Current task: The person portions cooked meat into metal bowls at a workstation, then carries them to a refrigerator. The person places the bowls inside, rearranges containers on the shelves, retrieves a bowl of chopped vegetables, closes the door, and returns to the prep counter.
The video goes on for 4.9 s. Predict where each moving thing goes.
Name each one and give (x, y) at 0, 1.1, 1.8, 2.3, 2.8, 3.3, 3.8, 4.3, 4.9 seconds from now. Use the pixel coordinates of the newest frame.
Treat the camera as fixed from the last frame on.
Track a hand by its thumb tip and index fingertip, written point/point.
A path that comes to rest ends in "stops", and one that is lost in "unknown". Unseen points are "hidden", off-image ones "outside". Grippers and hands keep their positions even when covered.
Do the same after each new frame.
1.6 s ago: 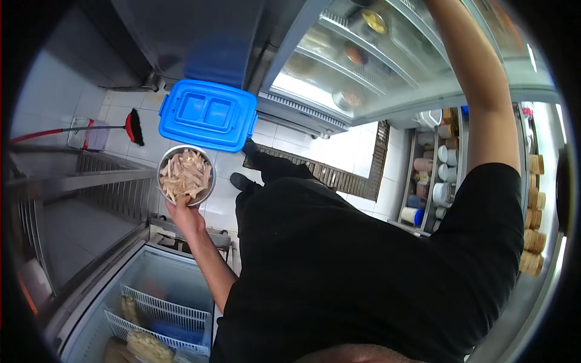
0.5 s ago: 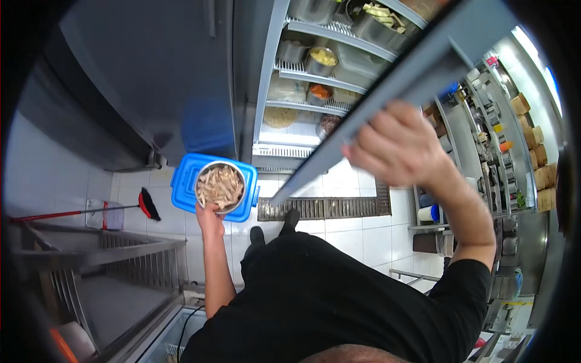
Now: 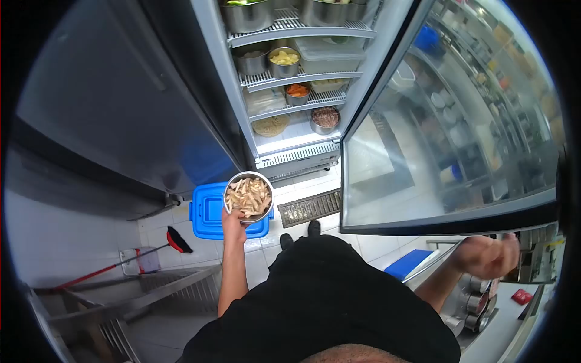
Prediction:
shallow metal bowl of cooked meat strips: (248, 197) (261, 220) (222, 212) (164, 223) (183, 227) (188, 215) (210, 221) (192, 227) (192, 217)
small steel pot of dark brown food: hidden (304, 236) (279, 217) (301, 5) outside (249, 101) hidden hidden hidden
left hand: (241, 213)/(234, 198) (238, 247)/(250, 204) (198, 243)/(218, 212) (157, 253)/(166, 218) (174, 254)/(182, 227) (172, 232)/(188, 211) (188, 230)/(196, 209) (180, 239)/(179, 221) (179, 228)/(179, 210)
right hand: (496, 248)/(501, 239) (357, 300)/(395, 256) (263, 257)/(287, 193) (259, 81)/outside outside (254, 162)/(278, 65) (223, 259)/(218, 182) (121, 70)/(101, 68) outside

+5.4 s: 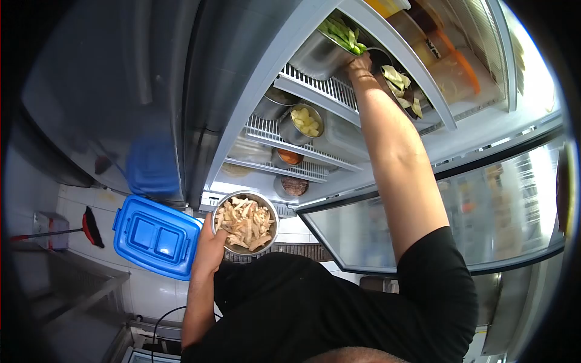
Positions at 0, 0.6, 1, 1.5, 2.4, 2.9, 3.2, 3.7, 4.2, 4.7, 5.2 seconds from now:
left hand: (224, 230)/(224, 213) (225, 223)/(227, 206) (229, 224)/(230, 207) (226, 223)/(228, 207) (224, 222)/(226, 206) (229, 223)/(231, 207) (224, 226)/(226, 210) (228, 224)/(230, 208) (228, 224)/(230, 209) (232, 225)/(234, 208) (239, 222)/(239, 205)
right hand: (336, 49)/(354, 48) (347, 45)/(370, 51) (348, 48)/(378, 42) (347, 46)/(355, 40) (357, 45)/(368, 40) (354, 49)/(370, 40) (353, 44)/(378, 34) (350, 50)/(357, 45) (351, 45)/(355, 36) (349, 43)/(353, 37) (354, 40)/(355, 34)

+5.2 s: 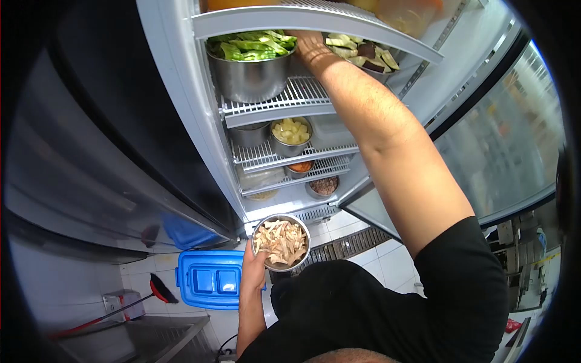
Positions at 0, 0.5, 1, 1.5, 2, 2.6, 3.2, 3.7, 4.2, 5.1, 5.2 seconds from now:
shallow metal bowl of cooked meat strips: (281, 242) (282, 246) (286, 246) (304, 233) (284, 244) (272, 245) (275, 246) (276, 242) (279, 219) (273, 303) (281, 308)
small steel pot of dark brown food: hidden hidden (310, 251) (329, 232) hidden hidden hidden hidden hidden (276, 285) (279, 292)
left hand: (267, 250)/(264, 234) (269, 256)/(265, 236) (277, 258)/(271, 234) (302, 250)/(290, 225) (276, 257)/(264, 238) (260, 258)/(253, 241) (262, 258)/(256, 242) (264, 255)/(257, 239) (267, 233)/(260, 216) (276, 309)/(260, 309) (282, 314)/(267, 315)
right hand: (286, 30)/(285, 23) (289, 46)/(282, 33) (301, 81)/(296, 60) (318, 77)/(306, 39) (291, 15)/(290, 3) (290, 11)/(292, 3) (293, 7)/outside (303, 26)/(297, 17) (347, 148)/(340, 135) (318, 251)/(318, 252) (311, 255)/(311, 256)

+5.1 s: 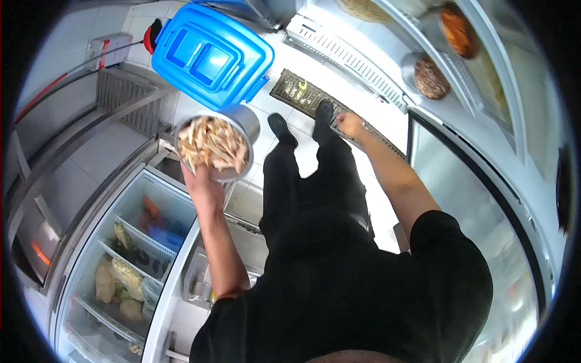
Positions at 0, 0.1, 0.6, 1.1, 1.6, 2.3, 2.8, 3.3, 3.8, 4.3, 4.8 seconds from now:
shallow metal bowl of cooked meat strips: (213, 146) (224, 154) (240, 171) (239, 161) (242, 166) (246, 165) (257, 164) (250, 207) (275, 200) (343, 115) (351, 96)
small steel pot of dark brown food: (240, 123) (242, 131) (249, 151) (250, 144) (254, 150) (257, 148) (266, 144) hidden hidden hidden hidden
green pepper slice: (303, 86) (303, 86) (303, 86) (303, 86) (303, 86) (294, 82) (300, 92) (373, 109) (480, 118) hidden hidden
left hand: (207, 160)/(193, 141) (216, 164)/(202, 148) (231, 166)/(224, 161) (234, 160)/(224, 152) (236, 164)/(229, 157) (238, 160)/(234, 157) (246, 167)/(237, 157) (243, 222)/(230, 210) (265, 227)/(232, 197) (292, 144)/(286, 79) (291, 113)/(302, 43)
right hand: (339, 121)/(338, 120) (328, 114)/(328, 114) (300, 96)/(297, 87) (297, 92)/(301, 86) (297, 88)/(301, 85) (296, 82)/(295, 78) (301, 94)/(301, 91) (369, 115)/(374, 110) (485, 153)/(488, 137) unknown

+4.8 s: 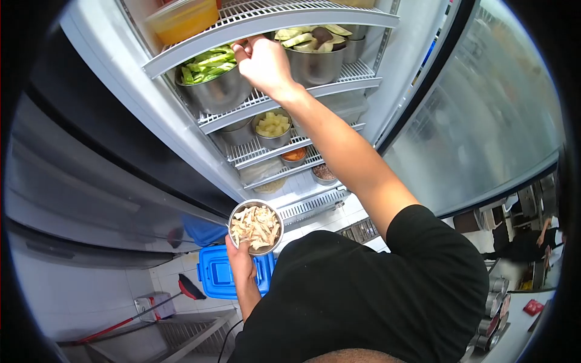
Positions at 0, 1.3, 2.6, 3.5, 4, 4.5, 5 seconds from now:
shallow metal bowl of cooked meat strips: (255, 227) (262, 227) (270, 215) (314, 59) (325, 47) (291, 60) (280, 54)
small steel pot of dark brown food: hidden hidden hidden (320, 100) (328, 80) (298, 100) (286, 87)
small steel pot of chopped green vegetables: (357, 33) (322, 26) (315, 34) stops
left hand: (248, 239)/(239, 227) (250, 239)/(245, 228) (250, 223)/(248, 207) (289, 73)/(293, 67) (307, 52)/(313, 46) (270, 75)/(274, 68) (258, 66)/(263, 58)
right hand: (238, 51)/(243, 51) (317, 36)/(341, 19) (313, 77)/(322, 60) (330, 110)/(344, 76) (330, 84)/(345, 62) (303, 106)/(321, 77) (294, 90)/(306, 70)

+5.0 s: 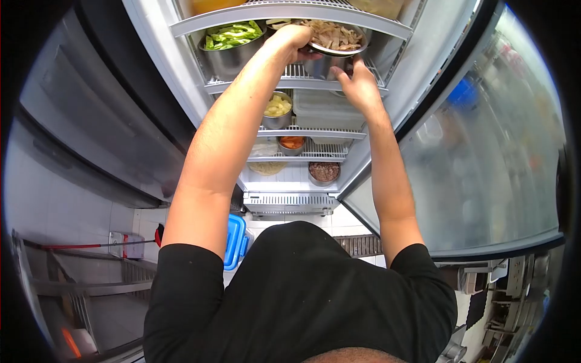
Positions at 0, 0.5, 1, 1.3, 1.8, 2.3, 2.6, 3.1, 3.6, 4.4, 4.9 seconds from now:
shallow metal bowl of cooked meat strips: (334, 37) (338, 42) (338, 41) (360, 45) (389, 105) (391, 132) (390, 135) (391, 135) (393, 152) (388, 156) (387, 156)
small steel pot of dark brown food: (329, 65) (332, 68) (333, 68) (331, 59) (348, 58) (353, 58) (343, 56) (358, 60) stops
left hand: (313, 39)/(318, 35) (317, 47)/(320, 42) (318, 34)/(316, 39) (312, 44)/(309, 35) (344, 70)/(335, 50) (352, 68)/(337, 53) (343, 63)/(326, 50) (363, 48)/(352, 28) (370, 20)/(358, 8) (377, 41)/(363, 23) (373, 28)/(350, 17)
right hand: (335, 70)/(350, 59) (344, 76)/(359, 61) (346, 63)/(359, 54) (372, 67)/(382, 63) (398, 138)/(412, 131) (397, 162)/(410, 158) (396, 165)/(409, 160) (395, 166)/(409, 162) (394, 181)/(407, 177) (389, 185)/(402, 179) (389, 185)/(401, 180)

